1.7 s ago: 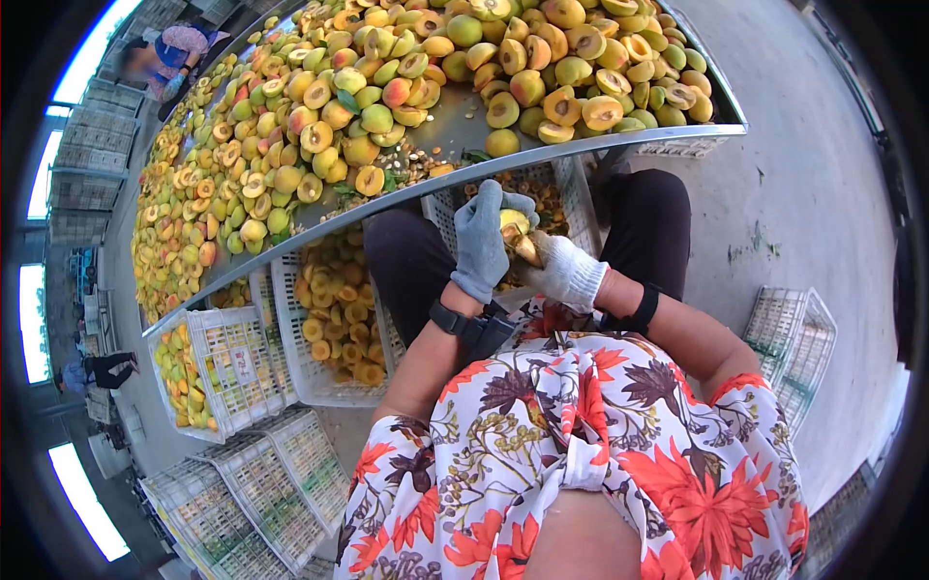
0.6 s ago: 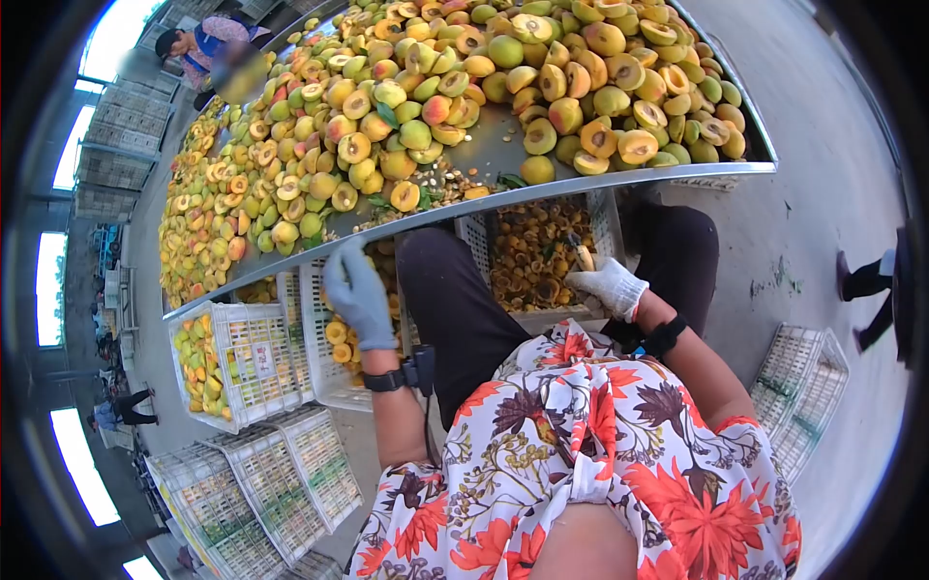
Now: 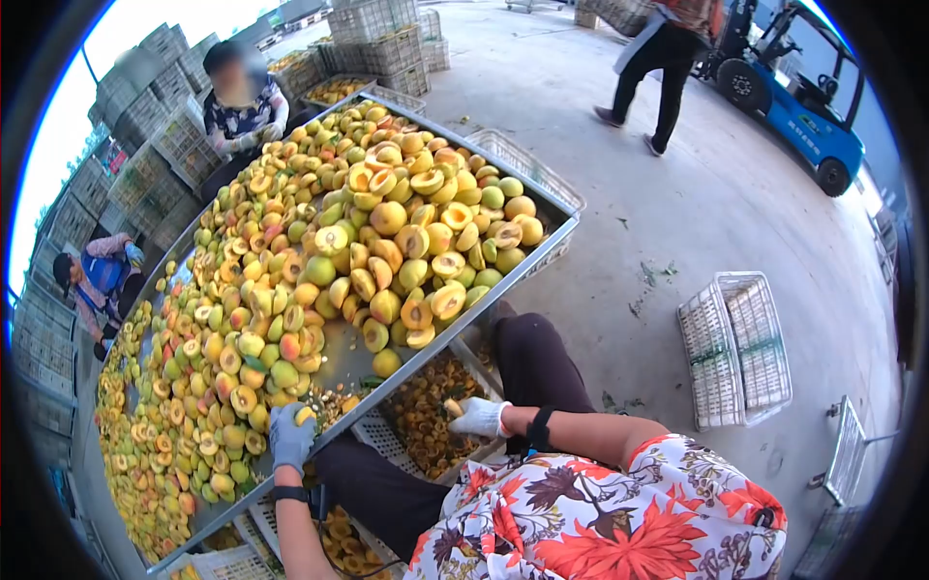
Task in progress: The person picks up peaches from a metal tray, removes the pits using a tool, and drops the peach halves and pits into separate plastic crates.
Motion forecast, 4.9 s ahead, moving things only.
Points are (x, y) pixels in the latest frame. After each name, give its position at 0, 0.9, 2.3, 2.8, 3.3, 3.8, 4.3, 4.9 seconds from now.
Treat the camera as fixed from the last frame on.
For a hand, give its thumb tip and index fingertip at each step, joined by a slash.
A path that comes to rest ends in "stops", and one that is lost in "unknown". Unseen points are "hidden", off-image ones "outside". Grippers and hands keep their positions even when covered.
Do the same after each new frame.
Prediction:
wooden-handled pitting tool: (454, 409) (424, 426) (459, 445) (446, 419) (452, 413) (429, 414) (411, 437) (423, 440)
orange-yellow peach half: (303, 416) (403, 427) (431, 430) hidden hidden hidden hidden hidden
yellow peach half: (244, 399) (244, 399) (244, 399) (244, 399) (239, 400) (318, 436) (384, 441) (402, 443)
left hand: (309, 418)/(297, 407) (380, 419)/(394, 405) (388, 402)/(432, 422) (243, 496)/(234, 493) (245, 394)/(237, 397) (305, 433)/(309, 412) (369, 431)/(377, 412) (386, 431)/(396, 415)
right hand: (449, 428)/(457, 429) (437, 447)/(435, 423) (465, 459)/(461, 462) (451, 439)/(461, 433) (455, 425)/(460, 412) (431, 431)/(437, 416) (412, 456)/(417, 438) (429, 463)/(424, 447)

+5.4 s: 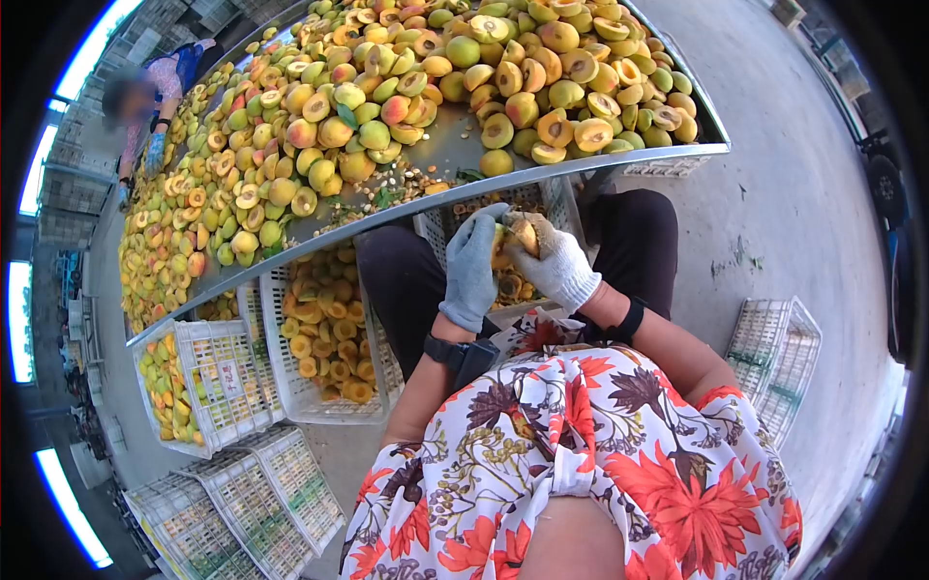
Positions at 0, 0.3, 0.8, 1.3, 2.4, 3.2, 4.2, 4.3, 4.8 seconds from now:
wooden-handled pitting tool: (525, 236) (524, 240) (525, 249) (523, 254) (515, 268) (526, 272) (539, 229) (535, 227) (544, 231)
yellow peach half: (504, 238) (506, 243) (501, 243) (509, 241) (507, 246) (519, 250) hidden hidden hidden
left hand: (488, 218)/(508, 210) (494, 220)/(512, 210) (511, 247)/(509, 210) (505, 223)/(513, 207) (474, 200)/(516, 226) (492, 202)/(524, 236) (307, 169)/(297, 160) (355, 137)/(339, 126) (395, 137)/(376, 125)
right hand: (510, 249)/(517, 224) (505, 252)/(516, 232) (518, 269)/(527, 254) (521, 275)/(530, 257) (503, 295)/(513, 293) (520, 306)/(527, 310) (527, 250)/(532, 257) (526, 249)/(531, 256) (531, 248)/(537, 250)

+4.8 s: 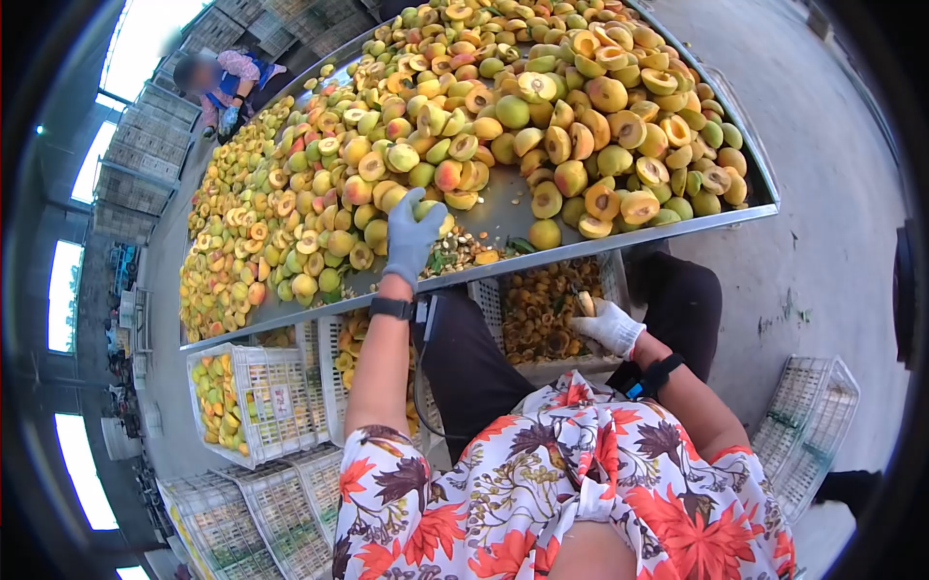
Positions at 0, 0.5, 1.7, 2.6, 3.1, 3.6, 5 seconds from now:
wooden-handled pitting tool: (586, 304) (547, 320) (557, 331) (555, 346) (553, 357) (579, 314) (543, 317)
yellow-green peach half: (431, 215) (515, 305) (544, 315) (547, 330) (539, 326) (380, 323) hidden
yellow-green peach half: (546, 200) (546, 200) (546, 200) (546, 200) (546, 200) (546, 200) (515, 303)
left hand: (445, 210)/(427, 195) (524, 314)/(510, 282) (508, 279)/(543, 286) (519, 279)/(563, 314) (514, 281)/(546, 308) (365, 302)/(369, 293) (513, 298)/(518, 279)
right hand: (572, 322)/(579, 323) (544, 338)/(558, 321) (549, 353)/(555, 335) (544, 366)/(542, 368) (547, 387)/(548, 386) (577, 336)/(582, 324) (538, 334)/(554, 316)

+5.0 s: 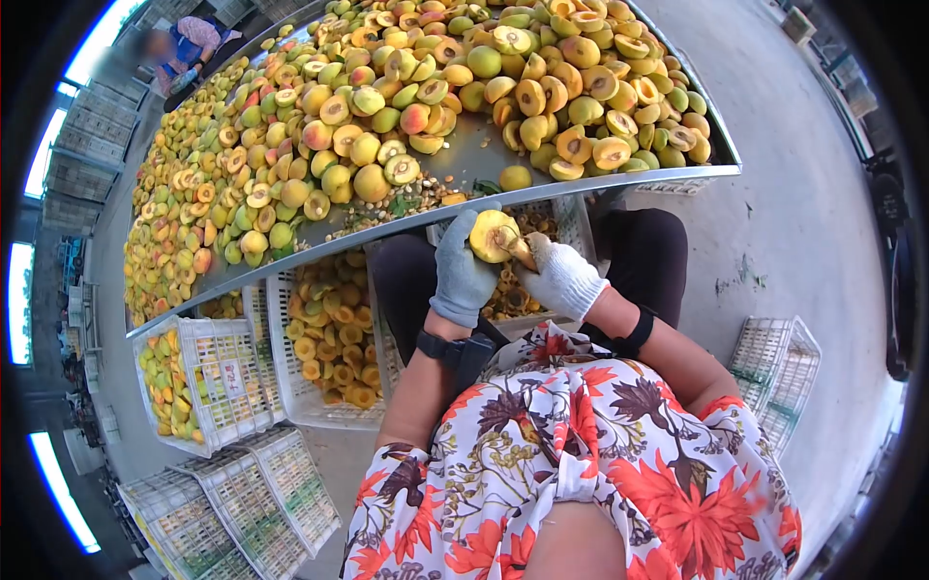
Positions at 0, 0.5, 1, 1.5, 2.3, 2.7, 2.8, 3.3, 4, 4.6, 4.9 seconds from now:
wooden-handled pitting tool: (521, 252) (527, 265) (550, 293) (545, 296) (569, 273) (549, 263) (550, 262) (569, 253) (562, 261) (537, 247) (543, 260)
yellow-green peach half: (493, 236) (503, 256) (535, 280) (536, 276) (538, 273) (375, 276) (328, 277) hidden hidden hidden hidden
round yellow peach half: (514, 178) (514, 178) (514, 178) (514, 178) (514, 178) (514, 178) (514, 178) (521, 167) (491, 171) (516, 237) (527, 249)
left hand: (492, 229)/(498, 209) (512, 258)/(511, 231) (524, 235)/(550, 262) (520, 229)/(554, 263) (524, 228)/(553, 256) (358, 246)/(360, 242) (340, 240)/(326, 232) (534, 175)/(519, 163) (499, 162)/(492, 151) (497, 203)/(531, 218) (516, 210)/(541, 226)
right hand: (518, 270)/(533, 252) (530, 285)/(539, 263) (551, 308)/(557, 292) (534, 323)/(533, 316) (572, 283)/(551, 280) (551, 283)/(556, 269) (551, 280)/(556, 266) (563, 274)/(566, 259) (556, 275)/(567, 266) (540, 267)/(551, 247) (550, 281)/(558, 260)

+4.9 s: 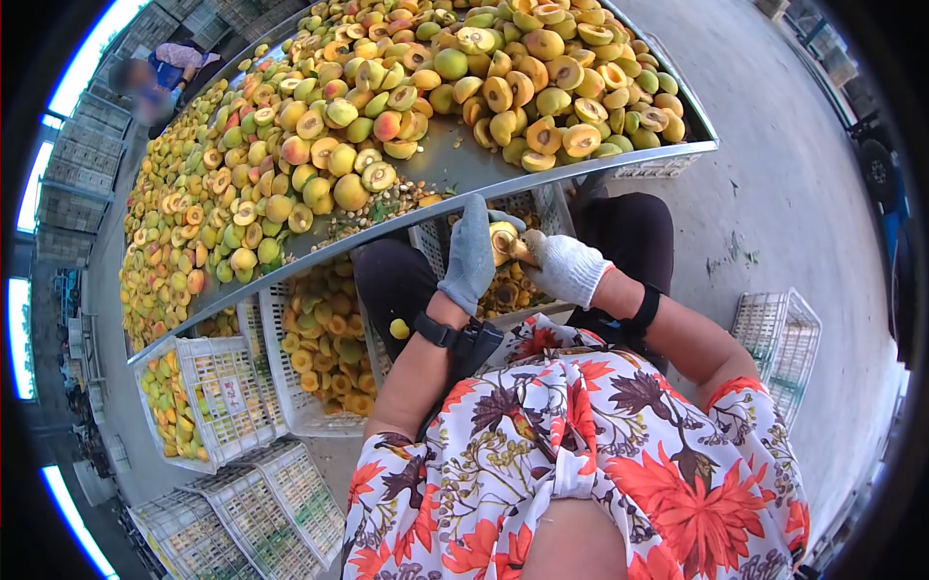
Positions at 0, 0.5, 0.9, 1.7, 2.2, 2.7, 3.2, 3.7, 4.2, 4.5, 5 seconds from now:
wooden-handled pitting tool: (520, 251) (522, 257) (519, 266) (471, 272) (474, 271) (577, 236) (519, 227) (504, 248) (521, 265) (515, 267) (520, 274)
round yellow peach half: (501, 241) (508, 235) (505, 244) (289, 287) hidden hidden hidden hidden hidden hidden hidden
yellow peach half: (485, 133) (485, 133) (485, 133) (485, 133) (485, 133) (497, 125) (473, 207) (481, 237) (506, 243) (504, 240) (504, 249)
left hand: (485, 203)/(513, 217) (473, 201)/(518, 212) (478, 200)/(520, 231) (252, 281)/(280, 260) (335, 206)/(347, 195) (507, 131)/(487, 111) (456, 194)/(469, 182) (491, 247)/(485, 215) (495, 220)/(513, 227) (485, 211)/(516, 223) (490, 211)/(523, 234)
right hand: (528, 271)/(535, 250) (518, 278)/(523, 265) (511, 293)/(516, 291) (474, 291)/(470, 277) (487, 292)/(479, 267) (566, 251)/(573, 242) (514, 244)/(530, 228) (513, 270)/(520, 246) (520, 283)/(526, 261) (507, 286)/(508, 270) (513, 302)/(515, 307)

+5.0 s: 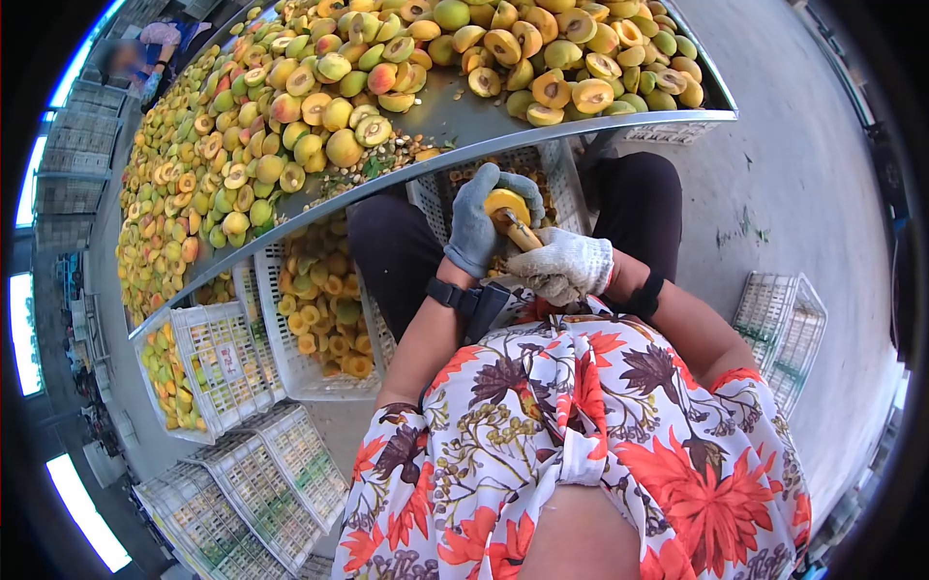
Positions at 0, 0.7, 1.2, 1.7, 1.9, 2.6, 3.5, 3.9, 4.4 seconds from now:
wooden-handled pitting tool: (523, 235) (531, 229) (528, 221) (533, 212) (535, 209) (494, 195) (509, 231) stops
yellow peach half: (505, 207) (519, 192) hidden hidden hidden hidden hidden hidden hidden
yellow peach half with dark pit: (485, 81) (485, 81) (485, 81) (489, 76) (484, 76) (463, 182) (494, 212) stops
left hand: (490, 166)/(526, 191) (490, 157)/(527, 163) (273, 211)/(271, 202) (488, 71)/(476, 77) (480, 69)/(478, 74) (462, 166)/(469, 156) (459, 167)/(503, 194) (464, 173)/(506, 203) (465, 171)/(499, 185)
right hand: (513, 265)/(516, 271) (520, 260)/(520, 257) (539, 239)/(538, 228) (542, 228)/(544, 219) (543, 226)/(545, 217) (494, 220)/(506, 198) (507, 254)/(510, 239) (509, 261)/(513, 246) (514, 253)/(518, 235)

